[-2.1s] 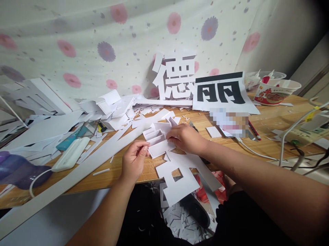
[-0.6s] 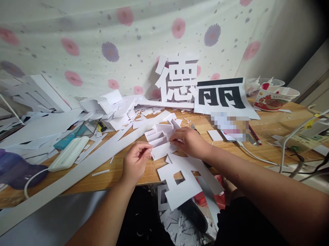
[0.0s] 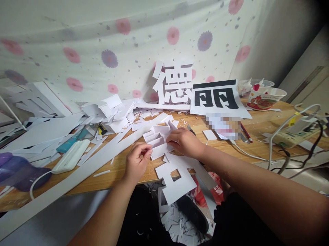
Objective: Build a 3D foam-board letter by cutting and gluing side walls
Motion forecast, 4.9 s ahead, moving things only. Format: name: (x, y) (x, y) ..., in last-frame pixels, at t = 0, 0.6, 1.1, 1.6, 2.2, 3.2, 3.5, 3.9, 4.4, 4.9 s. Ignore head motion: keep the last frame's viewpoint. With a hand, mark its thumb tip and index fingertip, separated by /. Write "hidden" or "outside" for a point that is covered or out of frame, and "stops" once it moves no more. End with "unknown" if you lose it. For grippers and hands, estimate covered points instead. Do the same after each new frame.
small white foam-board rectangle: (161, 150) (154, 147) (144, 154) (162, 145) (162, 147) stops
black utility knife: (192, 133) (199, 145) (215, 155) (207, 163) (194, 173) (248, 156) (210, 160) (194, 157) (182, 153) (181, 153)
left hand: (151, 151)/(151, 148) (153, 151)/(152, 155) (140, 156)/(144, 158) (157, 145)/(157, 147) (158, 148)/(157, 151) (157, 147)/(157, 150) (157, 147)/(157, 149) (156, 148)/(158, 150) (156, 148)/(155, 153) (155, 149)/(154, 155)
right hand: (170, 142)/(168, 145) (192, 134)/(192, 133) (209, 149)/(198, 133) (192, 157)/(189, 148) (192, 179)/(183, 161) (228, 171)/(196, 149) (187, 172)/(186, 164) (172, 159)/(174, 153) (165, 156)/(169, 152) (163, 157)/(168, 154)

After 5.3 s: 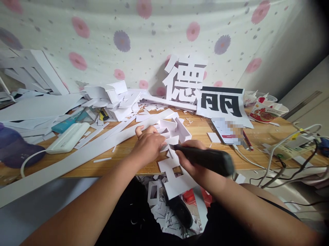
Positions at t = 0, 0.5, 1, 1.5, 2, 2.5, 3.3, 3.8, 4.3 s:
small white foam-board rectangle: (169, 143) (169, 144) (169, 143) (170, 142) (164, 133) (154, 156) (155, 172) (141, 168) (148, 178)
black utility knife: (203, 158) (202, 148) (198, 155) (205, 159) (266, 173) (252, 182) (181, 162) (175, 156) (181, 161)
left hand: (163, 142)/(161, 149) (163, 142)/(161, 148) (163, 143)/(162, 148) (163, 142)/(161, 149) (158, 132)/(158, 138) (154, 159)/(156, 151) (150, 173)/(146, 158) (144, 172)/(149, 172) (153, 185)/(155, 191)
right hand: (180, 152)/(183, 148) (183, 151)/(184, 147) (178, 155)/(181, 151) (183, 156)/(185, 151) (235, 151)/(244, 131) (236, 188)/(211, 139) (164, 170)/(165, 152) (171, 162)/(174, 164) (176, 169)/(175, 167)

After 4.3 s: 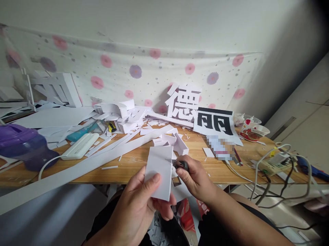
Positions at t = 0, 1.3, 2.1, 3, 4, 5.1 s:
small white foam-board rectangle: (159, 172) (172, 181) (170, 172) (170, 173) (171, 175) (172, 179)
black utility knife: (180, 165) (190, 172) (189, 170) (191, 169) (191, 171) (189, 174)
left hand: (163, 175)/(163, 183) (178, 182)/(177, 184) (176, 175)/(176, 178) (177, 176)/(177, 179) (177, 176)/(178, 179) (180, 183)/(180, 185)
right hand: (177, 170)/(176, 171) (185, 177)/(181, 175) (186, 176)/(184, 176) (187, 175)/(183, 173) (187, 177)/(184, 174) (184, 180)/(180, 174)

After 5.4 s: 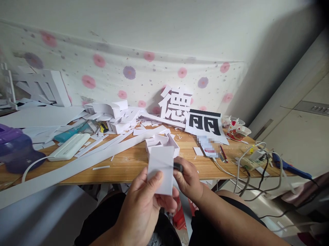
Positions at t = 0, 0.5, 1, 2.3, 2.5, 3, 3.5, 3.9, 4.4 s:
small white foam-board rectangle: (160, 170) (154, 164) (160, 169) (160, 161) (162, 156) (140, 139) (127, 164) (129, 165) (137, 175)
black utility knife: (178, 167) (180, 163) (179, 164) (176, 159) (176, 156) (204, 144) (177, 161) (175, 181) (157, 179)
left hand: (159, 168)/(158, 170) (158, 167)/(156, 164) (164, 169)/(166, 171) (164, 164)/(165, 164) (167, 158)/(165, 159) (151, 148)/(146, 149) (126, 167)/(123, 160) (127, 185)/(130, 170) (133, 185)/(138, 177)
right hand: (178, 167)/(173, 165) (177, 166)/(177, 170) (175, 168)/(173, 166) (171, 163)/(169, 163) (172, 158)/(170, 161) (197, 145)/(192, 150) (171, 158)/(171, 155) (168, 175)/(166, 157) (161, 186)/(150, 168)

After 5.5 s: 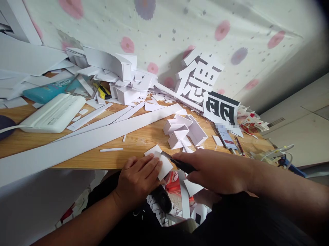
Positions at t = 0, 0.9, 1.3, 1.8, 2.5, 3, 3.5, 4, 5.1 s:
small white foam-board rectangle: (159, 162) (159, 163) (158, 163) (158, 163) (159, 162) (158, 162) (161, 168) (148, 144) (149, 143)
black utility knife: (185, 167) (188, 168) (194, 171) (196, 172) (194, 170) (198, 167) (233, 153) (216, 148) (221, 146)
left hand: (165, 177)/(163, 164) (166, 174)/(163, 164) (166, 175)/(163, 165) (166, 175)/(163, 164) (165, 174)/(163, 164) (164, 173)/(163, 164) (147, 169)/(164, 166) (140, 150)/(150, 143) (143, 149)/(151, 142)
right hand: (191, 176)/(170, 165) (192, 178)/(172, 163) (192, 176)/(176, 172) (189, 178)/(171, 158) (189, 175)/(169, 163) (196, 173)/(172, 163) (233, 153)/(225, 137) (221, 153)/(217, 141) (234, 159)/(230, 149)

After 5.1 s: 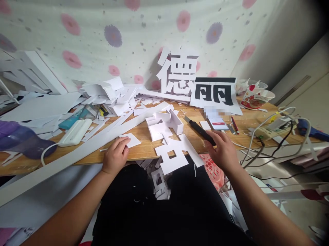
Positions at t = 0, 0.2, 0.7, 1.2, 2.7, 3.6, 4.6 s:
small white foam-board rectangle: (130, 141) (130, 141) (166, 174) (160, 178) (103, 195) (141, 105) (275, 191)
left hand: (126, 146)/(132, 140) (125, 146)/(131, 140) (149, 177)/(166, 178) (152, 173)/(155, 159) (110, 182)/(114, 178) (133, 89)/(135, 73) (280, 215)/(257, 202)
right hand: (207, 140)/(206, 131) (211, 145)/(209, 137) (185, 164)/(178, 164) (174, 174)/(174, 175) (114, 199)/(126, 191) unknown

